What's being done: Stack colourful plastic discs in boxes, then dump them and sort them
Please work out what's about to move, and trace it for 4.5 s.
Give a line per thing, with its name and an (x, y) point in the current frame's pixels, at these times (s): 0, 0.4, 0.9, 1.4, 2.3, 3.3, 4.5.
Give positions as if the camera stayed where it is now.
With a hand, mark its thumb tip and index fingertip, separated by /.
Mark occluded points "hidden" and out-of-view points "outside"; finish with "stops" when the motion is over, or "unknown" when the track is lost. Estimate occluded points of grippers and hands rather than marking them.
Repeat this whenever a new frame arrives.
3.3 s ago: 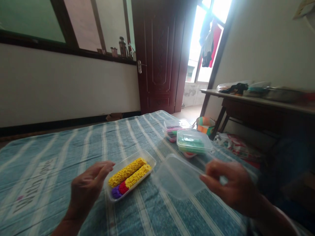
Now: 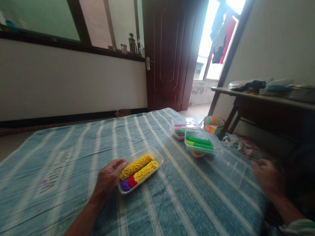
clear plastic box (yellow disc set): (140, 171) (140, 171) (137, 174) (135, 177) (137, 180) (139, 177) hidden
clear plastic box (green disc set): (201, 144) (201, 144) (201, 144) (201, 144) (163, 143) (157, 141) (157, 141)
clear plastic box (pink, brown and green disc set): (186, 125) (186, 125) (186, 125) (186, 125) (186, 125) (182, 126) (172, 160)
clear plastic lid: (186, 122) (186, 122) (186, 122) (186, 122) (186, 122) (183, 122) (173, 156)
right hand: (252, 162)/(254, 164) (190, 180)/(186, 180) (154, 159)/(155, 164) (169, 153)/(171, 156) (160, 150)/(157, 154) (187, 129)/(185, 131) (175, 174)/(177, 181)

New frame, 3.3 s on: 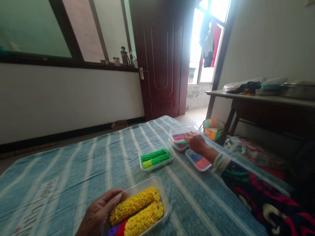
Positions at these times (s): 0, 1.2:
clear plastic box (pink, brown and green disc set): (182, 136) (175, 183)
clear plastic lid: (183, 132) (175, 178)
right hand: (188, 140)/(186, 142) (181, 200)/(183, 208)

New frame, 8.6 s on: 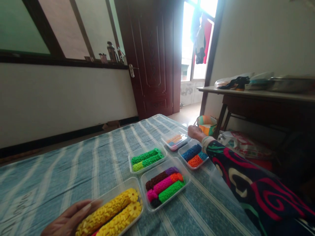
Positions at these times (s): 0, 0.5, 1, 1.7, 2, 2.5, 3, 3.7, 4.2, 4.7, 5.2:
clear plastic box (yellow disc set): hidden hidden (108, 218) (109, 226) (111, 224) outside outside (95, 206) (124, 171) (226, 156) (234, 177)
clear plastic lid: (176, 138) (175, 138) (188, 131) (231, 175) (234, 186) (234, 186) (234, 186) (234, 186) (234, 186) (234, 186) hidden
right hand: (186, 133)/(188, 132) (185, 135)/(187, 132) (198, 130)/(198, 134) (241, 160)/(245, 165) (191, 200)/(189, 200) outside (99, 210)/(111, 216) (122, 178)/(114, 183) (152, 165)/(148, 178) (231, 161)/(230, 163) (235, 178)/(239, 179)

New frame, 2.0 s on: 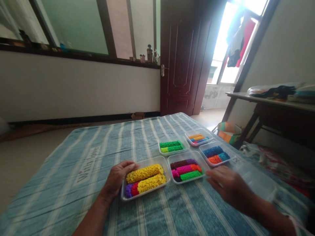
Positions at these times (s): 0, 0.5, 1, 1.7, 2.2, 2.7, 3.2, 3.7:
clear plastic box (yellow disc set): (146, 178) (126, 195) (129, 181) (135, 164) (166, 141) (249, 156) (253, 178) (250, 177)
left hand: (137, 166)/(136, 165) (127, 173)/(127, 173) (116, 157)/(129, 164) (114, 156)/(126, 160) (131, 161)/(128, 159) stops
right hand: (209, 179)/(206, 180) (145, 198)/(150, 200) (144, 164)/(149, 170) (154, 152)/(150, 152) (185, 143)/(181, 151) (252, 162)/(251, 164) (253, 180)/(257, 183) (197, 176)/(194, 171)

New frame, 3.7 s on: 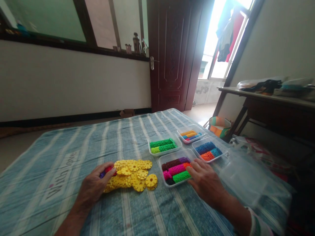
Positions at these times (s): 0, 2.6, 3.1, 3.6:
clear plastic box (pink, brown and green disc set): (177, 169) (274, 152) (269, 168) (263, 168)
right hand: (191, 177)/(187, 172) (281, 165)/(277, 168) (255, 177)/(256, 179) (214, 171)/(212, 167)

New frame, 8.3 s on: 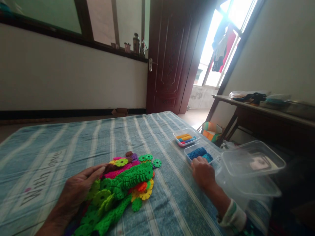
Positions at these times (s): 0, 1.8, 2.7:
clear plastic box (blue and orange disc set): (202, 156) (140, 155) (208, 154)
right hand: (194, 164)/(193, 167) (127, 204)/(131, 214) (191, 156)/(191, 154)

